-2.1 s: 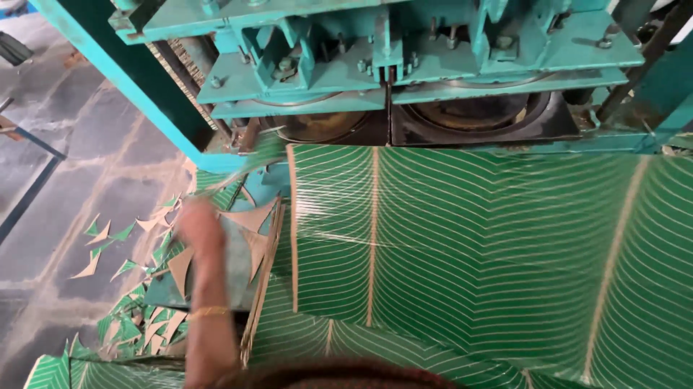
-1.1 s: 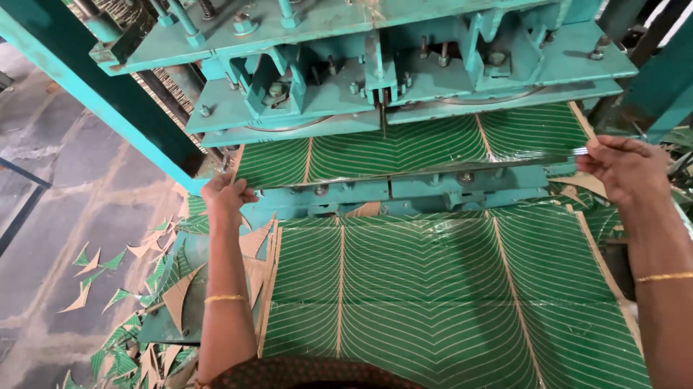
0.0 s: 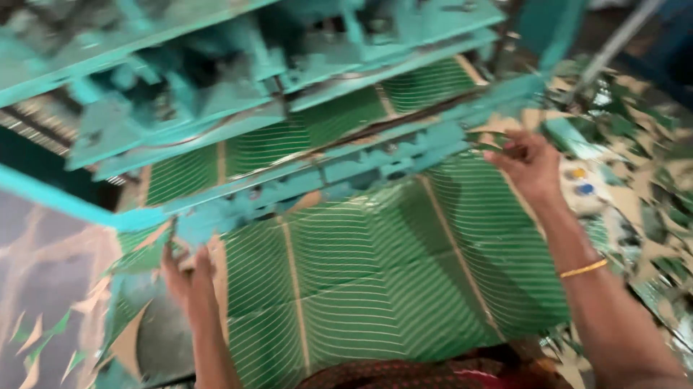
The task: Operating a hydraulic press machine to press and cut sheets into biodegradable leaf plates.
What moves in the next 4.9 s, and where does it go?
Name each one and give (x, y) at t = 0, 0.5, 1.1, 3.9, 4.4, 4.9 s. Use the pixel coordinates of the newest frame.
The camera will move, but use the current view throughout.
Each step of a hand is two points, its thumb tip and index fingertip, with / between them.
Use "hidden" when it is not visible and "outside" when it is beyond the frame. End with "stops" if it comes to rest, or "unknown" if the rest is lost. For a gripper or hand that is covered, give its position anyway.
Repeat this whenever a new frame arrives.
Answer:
green leaf-print sheet: (379, 270) (379, 270) (379, 270) hidden hidden (225, 161)
green sheet trimming scrap: hidden hidden hidden outside (69, 348) hidden
left hand: (203, 252)/(165, 249) (269, 306)/(240, 290) (270, 310)/(238, 295) outside (138, 355)/(105, 364) unknown
right hand: (499, 149)/(510, 131) (542, 198)/(566, 179) (546, 205)/(570, 189) unknown

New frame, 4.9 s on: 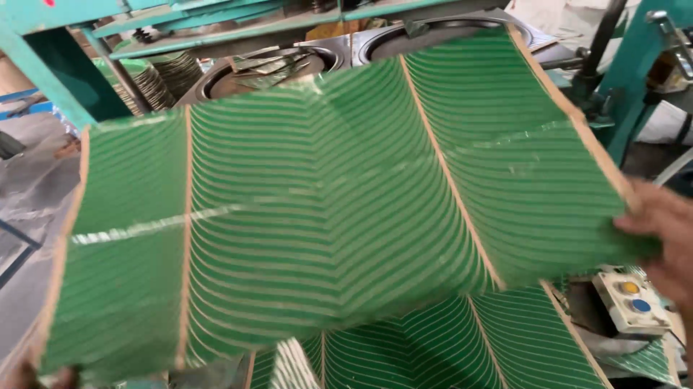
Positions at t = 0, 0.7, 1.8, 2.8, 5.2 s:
green leaf-print sheet: (323, 200) (350, 62) (346, 69) (344, 61) hidden
green leaf-print sheet: (412, 351) (412, 351) (412, 351) (412, 351) (411, 381)
right hand: (623, 218)/(610, 195) (557, 23)/(568, 26) (546, 52)/(560, 46) (586, 301)/(599, 288) unknown

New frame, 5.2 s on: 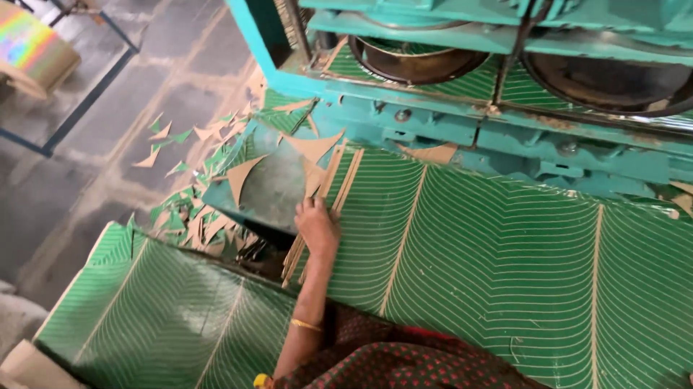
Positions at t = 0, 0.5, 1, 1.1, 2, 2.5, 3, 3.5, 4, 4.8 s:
green leaf-print sheet: (498, 276) (533, 248) (496, 249) (492, 249) (509, 249) (492, 242) (503, 250) (530, 149) (532, 86) (523, 83)
green sheet trimming scrap: (349, 65) (349, 65) (349, 65) (349, 65) (333, 75) hidden hidden hidden hidden hidden
triangular green offcut: (493, 84) (493, 84) (493, 84) (493, 84) (493, 84) (493, 84) (363, 59) hidden hidden hidden
left hand: (339, 213)/(330, 199) (331, 199)/(321, 195) (383, 186)/(364, 160) (448, 162)/(434, 119) (311, 109)/(316, 95) (450, 128)/(488, 87) (325, 107)/(326, 96) (318, 182)/(324, 167) (337, 78)/(335, 69) (338, 73)/(330, 64)

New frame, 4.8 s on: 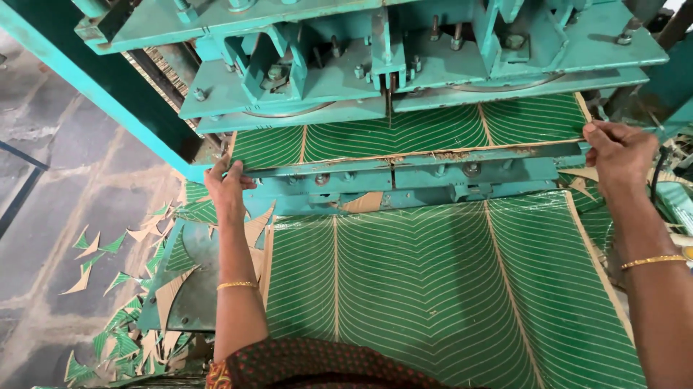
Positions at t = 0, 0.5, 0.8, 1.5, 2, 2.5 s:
left hand: (239, 161)/(232, 154) (238, 158)/(233, 151) (239, 157)/(233, 148) (301, 265)/(278, 241) (324, 280)/(302, 253) (329, 281)/(301, 257)
right hand: (585, 126)/(588, 126) (590, 108)/(587, 112) (592, 112)/(587, 115) (650, 251)/(686, 241) (660, 271)/outside (649, 264)/(684, 258)

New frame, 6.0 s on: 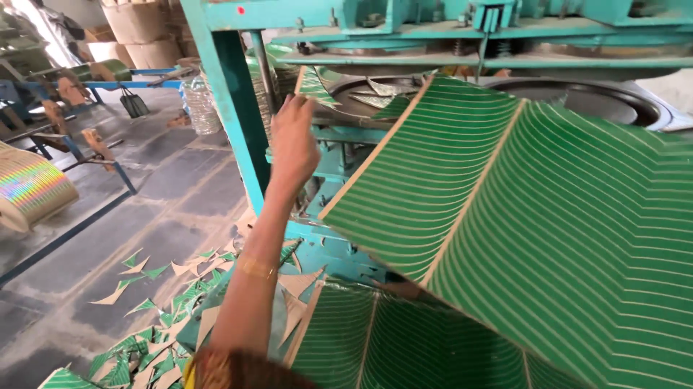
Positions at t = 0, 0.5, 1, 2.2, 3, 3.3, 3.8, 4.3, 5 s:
green leaf-print sheet: hidden hidden (472, 128) (465, 108) (481, 122) (481, 122) (481, 122) (481, 122) hidden
green sheet trimming scrap: (314, 86) (166, 106) hidden hidden hidden hidden hidden hidden hidden
left hand: (317, 137)/(315, 100) (237, 121)/(225, 114) (260, 111)/(261, 118) (287, 110)/(282, 109) (293, 160)/(276, 150) (342, 324)/(331, 299) (342, 341)/(327, 312) (345, 348)/(327, 318) (346, 349)/(327, 322)

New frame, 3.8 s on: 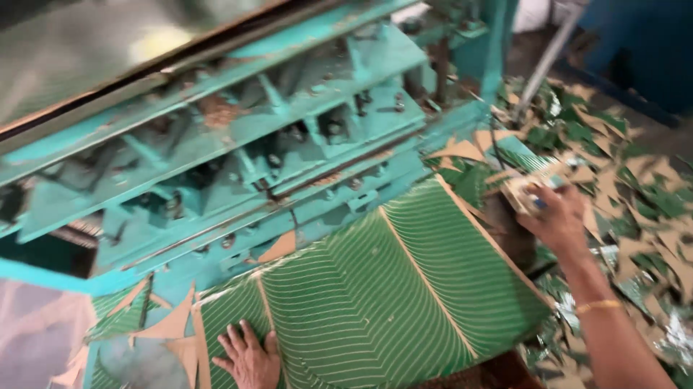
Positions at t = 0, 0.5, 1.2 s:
right hand: (519, 219)/(529, 189) (519, 219)/(529, 195) (526, 227)/(517, 218)

